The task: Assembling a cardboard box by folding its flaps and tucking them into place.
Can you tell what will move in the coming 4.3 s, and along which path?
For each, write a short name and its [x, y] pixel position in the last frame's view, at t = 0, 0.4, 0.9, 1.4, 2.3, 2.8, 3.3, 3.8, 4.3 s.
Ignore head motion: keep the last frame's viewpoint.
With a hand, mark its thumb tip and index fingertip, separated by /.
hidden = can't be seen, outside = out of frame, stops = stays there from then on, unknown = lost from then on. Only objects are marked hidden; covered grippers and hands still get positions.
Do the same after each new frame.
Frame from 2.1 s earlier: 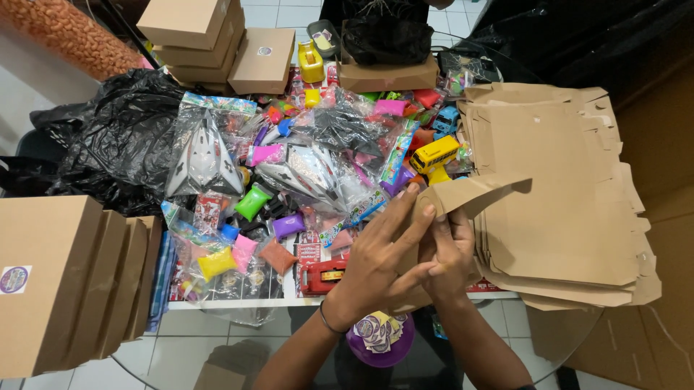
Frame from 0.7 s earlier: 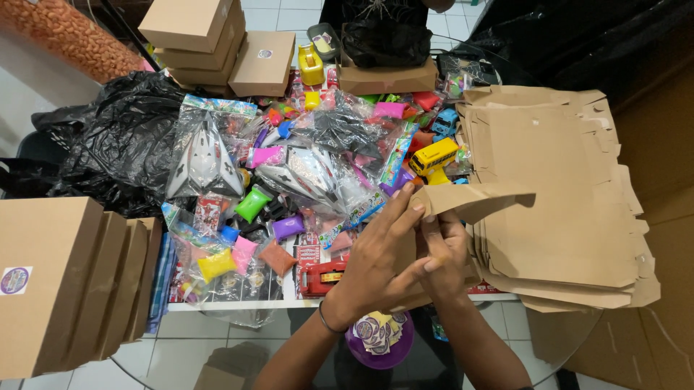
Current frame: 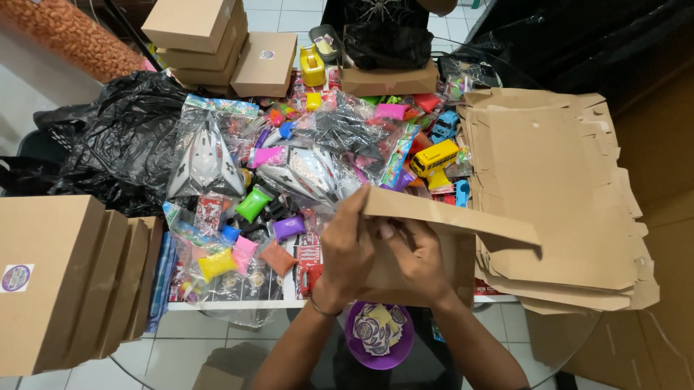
brown cardboard box: [412, 245] [394, 240] [388, 238] [382, 230] stops
left hand: [364, 209]/[370, 184] [334, 198]/[335, 182] [321, 190]/[323, 189] [310, 185]/[309, 171] [303, 187]/[304, 169] [303, 186]/[305, 172] [305, 187]/[304, 170] [304, 185]/[306, 174] [304, 181]/[306, 169]
right hand: [379, 231]/[375, 210] [398, 221]/[389, 211] [414, 209]/[409, 203] [454, 196]/[451, 182] [447, 188]/[451, 169] [451, 188]/[452, 171] stops

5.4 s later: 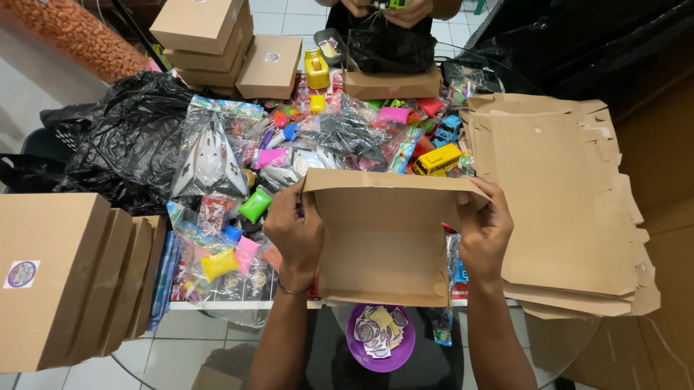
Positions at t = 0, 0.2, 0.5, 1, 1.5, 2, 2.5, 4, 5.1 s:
brown cardboard box: [386, 236] [387, 236] [391, 234] [382, 238] [357, 242] [354, 241] stops
left hand: [308, 181]/[310, 177] [309, 183]/[309, 180] [329, 186]/[291, 158] [379, 232]/[355, 194] [404, 265]/[383, 215] [392, 253]/[388, 233] [394, 246]/[383, 239] [398, 244]/[396, 247] [396, 243]/[399, 231]
right hand: [460, 192]/[464, 178] [462, 193]/[465, 178] [473, 193]/[481, 174] [448, 212]/[451, 198] [399, 246]/[404, 224] [404, 234]/[414, 227] [419, 237]/[420, 225] [412, 230]/[414, 225] [414, 230]/[414, 221]

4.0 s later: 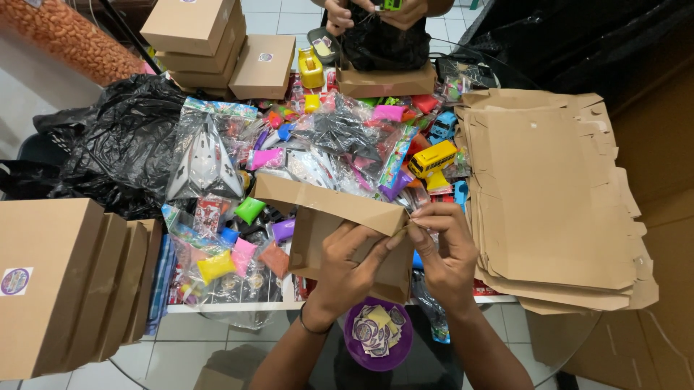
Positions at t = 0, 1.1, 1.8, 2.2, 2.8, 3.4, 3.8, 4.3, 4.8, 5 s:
left hand: [394, 239]/[393, 243] [392, 238]/[395, 227] [387, 246]/[391, 230] [390, 241]/[393, 225] [387, 243]/[392, 226] [385, 249]/[393, 222] [389, 246]/[392, 224] [387, 245]/[392, 231] [390, 248]/[390, 225] [395, 247]/[392, 237]
right hand: [409, 226]/[410, 220] [411, 225]/[410, 217] [410, 231]/[408, 220] [408, 228]/[407, 221] [406, 234]/[404, 224] [401, 240]/[400, 231] [401, 238]/[400, 227] [400, 240]/[403, 223] [396, 238]/[401, 218] [395, 239]/[400, 220]

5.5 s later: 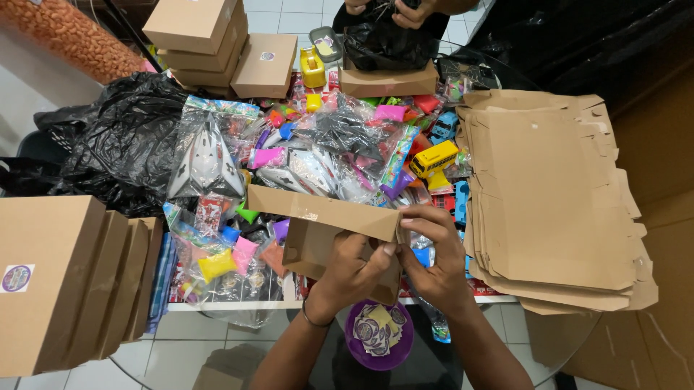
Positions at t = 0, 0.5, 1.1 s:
brown cardboard box: [339, 239] [342, 235] [353, 235]
left hand: [391, 247]/[393, 243] [392, 241]/[398, 220] [412, 255]/[420, 221]
right hand: [392, 241]/[400, 223] [408, 232]/[413, 210] [418, 224]/[435, 199]

